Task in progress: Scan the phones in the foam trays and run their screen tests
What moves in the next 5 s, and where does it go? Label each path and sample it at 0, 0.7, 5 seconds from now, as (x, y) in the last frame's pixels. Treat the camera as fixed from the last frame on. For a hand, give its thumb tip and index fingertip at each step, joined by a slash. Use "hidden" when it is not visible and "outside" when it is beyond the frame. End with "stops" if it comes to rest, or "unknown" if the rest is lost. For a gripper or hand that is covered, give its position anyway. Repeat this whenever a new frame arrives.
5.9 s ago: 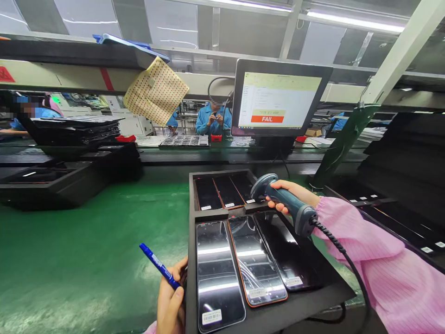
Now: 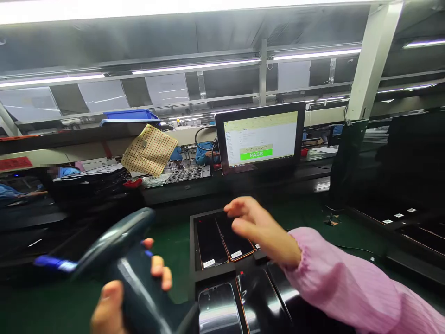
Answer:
dark teal barcode scanner: (132, 274) (271, 326) (215, 236)
blue marker pen: (70, 266) (181, 262) (171, 254)
left hand: (145, 264)/(162, 245) (212, 321)/(206, 299) (221, 289)/(205, 276)
right hand: (235, 224)/(233, 206) outside/(249, 304) (199, 220)/(204, 231)

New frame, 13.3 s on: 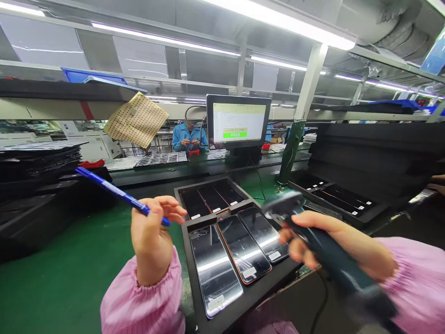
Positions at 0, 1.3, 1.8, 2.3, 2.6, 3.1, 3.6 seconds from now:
dark teal barcode scanner: (323, 250) hidden hidden (175, 198) (181, 198) (193, 200) (172, 233)
blue marker pen: (122, 195) hidden hidden (141, 185) (146, 179) (158, 178) (150, 199)
right hand: (285, 218)/(283, 228) (234, 155)/(232, 149) (241, 168)/(240, 164) (240, 196)/(236, 195) (246, 194)/(242, 184) (240, 194)/(239, 185) (264, 217)/(259, 201)

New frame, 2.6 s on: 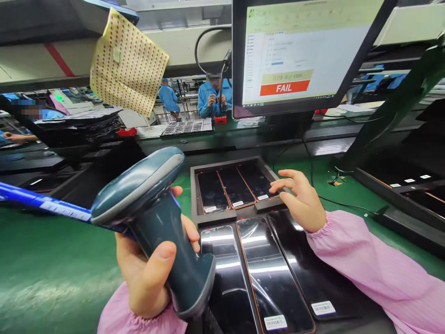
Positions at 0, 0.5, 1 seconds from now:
dark teal barcode scanner: (159, 227) (186, 224) (161, 258)
blue marker pen: (59, 208) (115, 187) (127, 206)
left hand: (174, 235)/(159, 196) (201, 232)/(183, 200) (158, 234)/(173, 224)
right hand: (283, 193)/(279, 176) (274, 193)/(273, 177) (310, 237)/(303, 204)

